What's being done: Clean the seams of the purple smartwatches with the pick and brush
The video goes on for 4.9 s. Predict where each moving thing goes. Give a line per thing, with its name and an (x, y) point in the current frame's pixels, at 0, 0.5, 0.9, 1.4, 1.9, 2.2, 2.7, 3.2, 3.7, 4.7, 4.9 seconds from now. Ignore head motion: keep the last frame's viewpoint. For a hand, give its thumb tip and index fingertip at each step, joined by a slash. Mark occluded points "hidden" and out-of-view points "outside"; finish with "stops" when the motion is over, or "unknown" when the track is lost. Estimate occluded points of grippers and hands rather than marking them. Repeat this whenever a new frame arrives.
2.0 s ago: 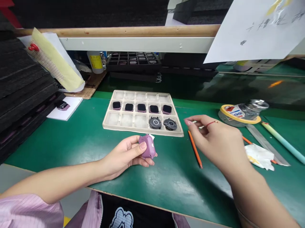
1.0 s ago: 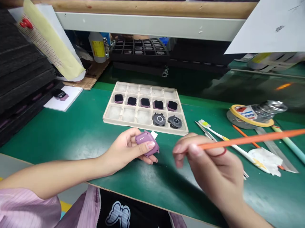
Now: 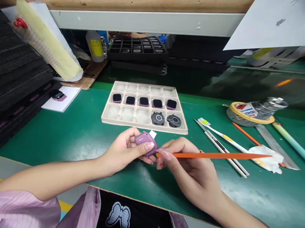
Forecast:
purple smartwatch: (147, 144) (149, 146) (151, 147) (150, 146) (148, 145) (150, 145) (150, 146) (152, 152) (155, 158) (156, 166) (156, 165)
orange plastic pick: (214, 155) (213, 143) (231, 166) (228, 172) (227, 171) (229, 170) (242, 202) (207, 145) (211, 147) stops
left hand: (158, 144)/(145, 144) (158, 145)/(150, 144) (158, 145)/(155, 148) (157, 145)/(152, 147) (156, 144)/(151, 147) (156, 144)/(153, 147) (155, 143)/(155, 146) (153, 148)/(166, 140) (158, 153)/(163, 158) (155, 172)/(170, 154) (158, 177)/(172, 153)
right hand: (164, 149)/(163, 158) (164, 140)/(166, 149) (173, 153)/(181, 162) (165, 153)/(173, 161) (166, 152)/(174, 162) (167, 152)/(175, 160) (201, 172)/(165, 146) (209, 125)/(195, 127) (144, 172)/(148, 139) (161, 172)/(150, 136) (148, 182)/(151, 136)

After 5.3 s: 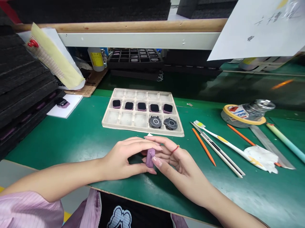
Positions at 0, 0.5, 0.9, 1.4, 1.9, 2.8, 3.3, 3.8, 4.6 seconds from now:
purple smartwatch: (150, 158) (139, 143) (138, 143) (140, 152) (141, 155) (141, 154) (140, 155) (142, 156) (143, 161)
small white sponge: (149, 135) (149, 135) (147, 141) (155, 141) (144, 156) (146, 157) (149, 155) (150, 150) (154, 137)
left hand: (157, 172)/(164, 151) (148, 151)/(149, 142) (144, 139)/(145, 145) (149, 157)/(146, 153) (151, 160)/(145, 154) (151, 161)/(146, 156) (151, 161)/(147, 156) (151, 163)/(147, 157) (157, 171)/(152, 161)
right hand: (151, 158)/(145, 139) (173, 131)/(169, 129) (151, 141)/(142, 136) (156, 143)/(156, 139) (149, 155)/(145, 156) (149, 154)/(146, 157) (150, 152)/(150, 153) (151, 149)/(149, 152) (138, 162)/(129, 146)

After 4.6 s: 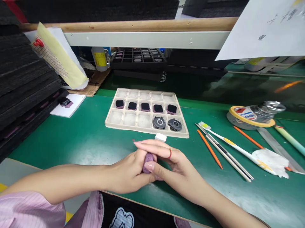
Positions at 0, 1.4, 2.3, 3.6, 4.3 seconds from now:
purple smartwatch: (148, 162) (153, 157) (158, 158) (154, 155) (155, 156)
left hand: (163, 173)/(157, 163) (169, 181)/(165, 152) (163, 172)/(172, 153) (151, 138)/(174, 152) (152, 137)/(174, 153)
right hand: (143, 164)/(134, 147) (153, 164)/(165, 128) (155, 168)/(165, 153) (152, 169)/(154, 141) (153, 170)/(154, 142)

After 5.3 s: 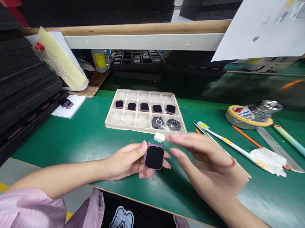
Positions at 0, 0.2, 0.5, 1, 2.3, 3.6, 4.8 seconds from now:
purple smartwatch: (154, 157) (151, 155) (152, 154) (152, 157) (154, 155) (114, 117) (114, 118)
purple smartwatch: (144, 107) (144, 107) (144, 107) (144, 107) (144, 107) (144, 107) (156, 105)
left hand: (151, 140)/(166, 160) (151, 140)/(154, 163) (149, 138)/(156, 159) (151, 137)/(154, 152) (152, 146)/(145, 160) (116, 112)/(115, 112) (137, 105)/(134, 104)
right hand: (171, 150)/(175, 138) (168, 170)/(160, 165) (162, 171)/(149, 168) (145, 167)/(151, 144) (148, 169)/(148, 141) (153, 157)/(144, 144) (155, 98)/(157, 98)

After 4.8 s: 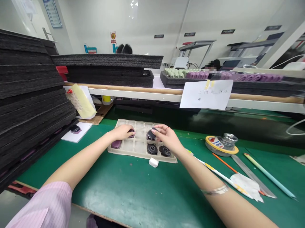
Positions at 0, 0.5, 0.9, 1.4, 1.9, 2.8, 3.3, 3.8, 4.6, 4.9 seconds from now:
purple smartwatch: hidden (132, 132) (137, 161) (138, 165) (146, 170) (148, 169) (147, 168) (147, 170) (142, 166) (142, 168)
purple smartwatch: (131, 132) (138, 132) (142, 160) (143, 164) (150, 169) (153, 168) (153, 169) (152, 170) (147, 166) (147, 168)
purple smartwatch: (151, 134) (168, 147) (158, 159) (155, 156) (155, 169) (158, 169) (157, 170) (157, 170) (151, 166) (151, 168)
left hand: (136, 133)/(134, 132) (142, 136)/(137, 135) (150, 157)/(149, 162) (148, 152)/(153, 163) (151, 156)/(157, 175) (149, 157)/(152, 171) (160, 188)/(161, 173) (160, 187)/(161, 174) (162, 186)/(161, 172) (162, 192)/(161, 173)
right hand: (150, 129)/(152, 129) (158, 150)/(163, 137) (152, 166)/(153, 147) (150, 163)/(152, 146) (145, 183)/(142, 156) (145, 178)/(147, 147) (144, 181)/(147, 147) (144, 183)/(148, 146) (148, 183)/(141, 156) (151, 165)/(139, 158)

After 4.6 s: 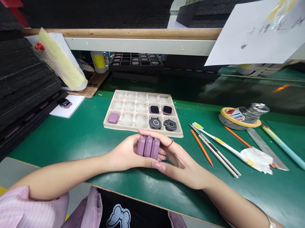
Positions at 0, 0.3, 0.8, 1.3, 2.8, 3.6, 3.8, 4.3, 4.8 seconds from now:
purple smartwatch: (142, 146) (141, 148) (141, 149) (141, 149) (149, 148) (148, 147) stops
purple smartwatch: (148, 147) (148, 150) (148, 151) (149, 149) (157, 150) (158, 150) (157, 150) stops
purple smartwatch: (155, 149) (154, 151) (156, 153) (157, 151) (165, 153) (165, 153) (164, 153) stops
left hand: (166, 167)/(165, 150) (165, 173)/(164, 151) (167, 174)/(166, 152) (164, 170)/(161, 141) (165, 172)/(164, 146) (160, 157)/(164, 148) (160, 158)/(165, 147) (159, 156)/(164, 147) (158, 153)/(164, 146)
right hand: (149, 164)/(140, 133) (153, 143)/(138, 135) (159, 138)/(139, 132) (172, 134)/(150, 124) (145, 158)/(151, 128) (142, 159)/(156, 116) (142, 158)/(156, 117) (142, 158)/(154, 117) (141, 159)/(154, 119)

